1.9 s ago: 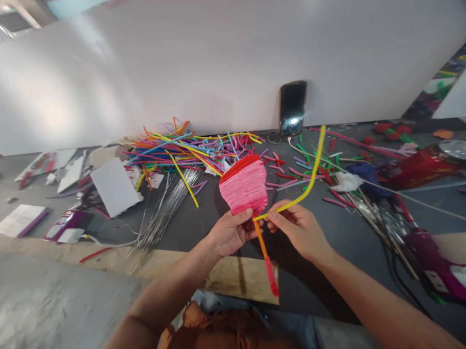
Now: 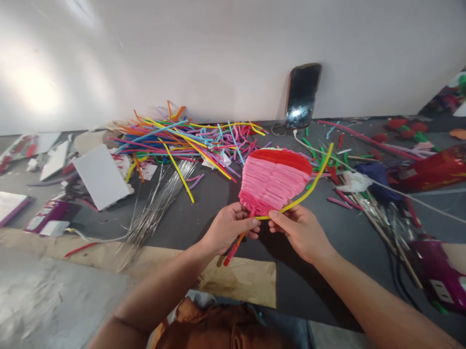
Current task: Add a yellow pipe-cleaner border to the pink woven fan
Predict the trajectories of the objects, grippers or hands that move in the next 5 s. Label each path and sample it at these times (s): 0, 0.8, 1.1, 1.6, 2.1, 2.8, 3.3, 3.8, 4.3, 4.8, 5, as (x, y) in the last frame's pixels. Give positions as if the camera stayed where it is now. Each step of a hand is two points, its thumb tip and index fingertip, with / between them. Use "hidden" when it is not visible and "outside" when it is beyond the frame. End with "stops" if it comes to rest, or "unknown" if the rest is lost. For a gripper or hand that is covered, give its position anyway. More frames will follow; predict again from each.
pink and red woven fan: (272, 183) (271, 184) (268, 182) (257, 182) (249, 172) (294, 180) (279, 183) (223, 203) (217, 215) (225, 218) (236, 228)
yellow pipe cleaner: (309, 191) (307, 187) (306, 185) (309, 186) (310, 185) (246, 183) (246, 183) (308, 187) (295, 184) (282, 232) (276, 249)
left hand: (263, 223)/(260, 213) (256, 218)/(255, 222) (259, 217)/(261, 223) (262, 219)/(267, 223) (251, 209)/(249, 215) (264, 219)/(253, 211) (268, 219)/(258, 229) (210, 233)/(206, 245) (201, 246)/(198, 242) (201, 261)/(218, 248) (206, 266)/(223, 256)
right hand: (270, 213)/(271, 213) (273, 213)/(274, 212) (270, 214)/(272, 213) (270, 209)/(274, 204) (278, 204)/(278, 207) (271, 207)/(274, 215) (266, 210)/(269, 224) (286, 196)/(278, 190) (279, 184)/(272, 183) (274, 235)/(261, 228) (260, 252)/(249, 249)

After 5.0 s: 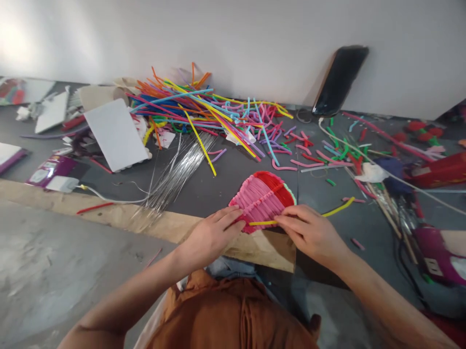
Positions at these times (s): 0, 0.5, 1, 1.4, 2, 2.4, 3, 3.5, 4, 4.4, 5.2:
pink and red woven fan: (261, 200) (261, 198) (262, 199) (262, 198) (242, 166) (240, 172) (270, 220) (267, 229) (265, 230) (264, 233) (274, 188)
yellow pipe cleaner: (306, 218) (306, 220) (308, 214) (307, 214) (285, 136) (247, 113) (274, 185) (271, 193) (274, 194) (274, 196) (304, 206)
left hand: (229, 232)/(246, 224) (237, 239)/(253, 232) (247, 230)/(253, 230) (254, 233)/(253, 231) (215, 177)/(212, 180) (216, 170)/(209, 177) (248, 202)/(237, 206) (246, 205)/(237, 210) (247, 206)/(243, 207) (246, 209)/(240, 209) (245, 206)/(253, 203)
right hand: (285, 222)/(272, 220) (282, 224)/(269, 222) (292, 216)/(281, 218) (289, 216)/(280, 215) (335, 162)/(337, 139) (319, 176)/(311, 168) (282, 164)/(267, 165) (270, 197)/(263, 198) (274, 197)/(263, 198) (271, 198)/(262, 198) (309, 206)/(294, 206)

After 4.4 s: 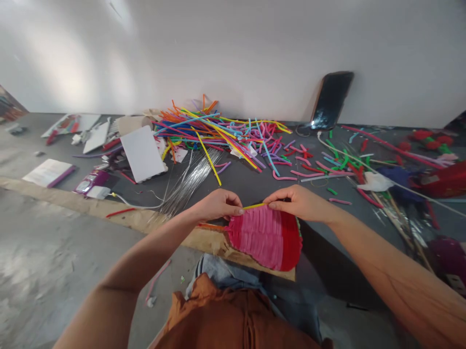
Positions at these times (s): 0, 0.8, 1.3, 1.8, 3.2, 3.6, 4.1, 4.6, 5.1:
pink and red woven fan: (264, 238) (267, 193) (265, 208) (265, 207) (265, 207) (263, 187) (267, 209) (263, 215) (267, 193)
yellow pipe cleaner: (272, 203) (293, 208) (296, 233) (297, 235) (300, 239) (273, 177) (267, 178) (270, 186) (276, 163)
left hand: (246, 213)/(242, 214) (242, 208)/(249, 206) (244, 231)/(248, 232) (244, 229)/(248, 230) (239, 232)/(245, 233) (234, 198)/(236, 200) (238, 197)/(232, 200) (240, 198)/(236, 202) (242, 178)/(238, 183)
right hand: (269, 204)/(262, 205) (298, 209)/(284, 208) (291, 234)/(279, 234) (288, 237)/(279, 233) (291, 235)/(277, 232) (279, 175)/(273, 178) (263, 175)/(264, 181) (268, 187)/(260, 189) (274, 164)/(266, 167)

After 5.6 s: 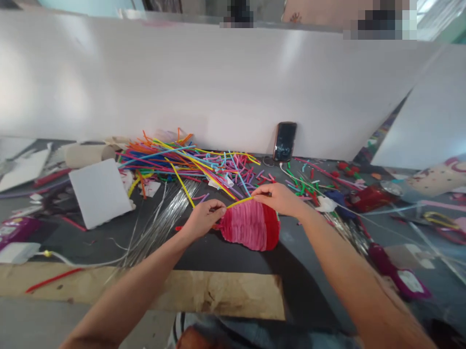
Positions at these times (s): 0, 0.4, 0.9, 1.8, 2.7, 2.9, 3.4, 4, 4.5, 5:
pink and red woven fan: (250, 225) (252, 234) (255, 240) (257, 244) (258, 244) (258, 244) (258, 239) (261, 235) stops
yellow pipe cleaner: (257, 198) (258, 205) (255, 209) (254, 212) (256, 211) (256, 211) (257, 205) (261, 202) (261, 203) (257, 201)
left hand: (229, 212)/(228, 214) (231, 219)/(228, 220) (233, 232)/(230, 232) (238, 246)/(239, 243) (239, 243)/(239, 243) (238, 243)/(239, 243) (237, 240)/(240, 241) (237, 236)/(239, 236) stops
right hand: (256, 198)/(251, 200) (257, 204)/(253, 205) (255, 208)/(251, 210) (254, 213)/(251, 214) (253, 212)/(250, 212) (253, 212)/(249, 213) (260, 206)/(254, 206) (264, 200)/(257, 201) (263, 201)/(260, 207) (261, 200)/(258, 206)

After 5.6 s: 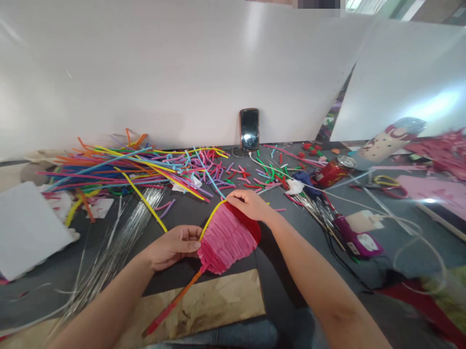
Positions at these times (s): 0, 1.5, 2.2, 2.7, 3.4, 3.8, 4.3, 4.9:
pink and red woven fan: (228, 238) (235, 260) (235, 259) (234, 259) (234, 258) (233, 255) stops
yellow pipe cleaner: (225, 201) (267, 258) (282, 251) (297, 239) (280, 272) (275, 272) stops
left hand: (203, 246)/(208, 242) (225, 312)/(226, 305) (206, 306)/(217, 279) (210, 331)/(219, 292) (217, 313)/(221, 297) (209, 301)/(220, 294) (215, 300)/(222, 297) (213, 296)/(218, 294)
right hand: (228, 198)/(226, 205) (273, 247)/(260, 250) (286, 249)/(282, 251) (302, 242)/(299, 242) (278, 272)/(267, 271) (268, 275)/(253, 275) (255, 282)/(244, 281) (235, 293)/(230, 291)

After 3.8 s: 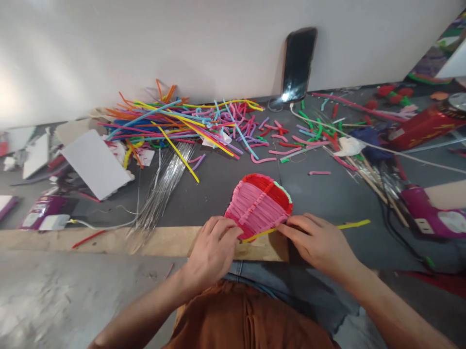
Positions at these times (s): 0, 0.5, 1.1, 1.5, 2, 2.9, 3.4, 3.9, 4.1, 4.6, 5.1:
yellow pipe cleaner: (302, 227) (305, 229) (304, 228) (306, 238) (306, 249) (235, 223) (236, 225) (250, 232) (259, 231) (286, 220) (290, 219)
left hand: (233, 237)/(243, 235) (239, 238)/(245, 238) (236, 235)/(241, 235) (236, 232)/(239, 235) (234, 235)/(241, 233) (223, 244)/(234, 228) (227, 245)/(237, 230) (231, 247)/(242, 231) (232, 246)/(242, 231) (237, 245)/(245, 232) (236, 242)/(246, 231)
right hand: (293, 229)/(277, 226) (279, 232)/(267, 229) (257, 237)/(252, 235) (257, 242)/(247, 236) (253, 246)/(245, 241) (245, 235)/(238, 229) (249, 239)/(241, 229) (266, 242)/(254, 234) (277, 234)/(262, 230) (292, 217)/(281, 220) (296, 216)/(293, 220)

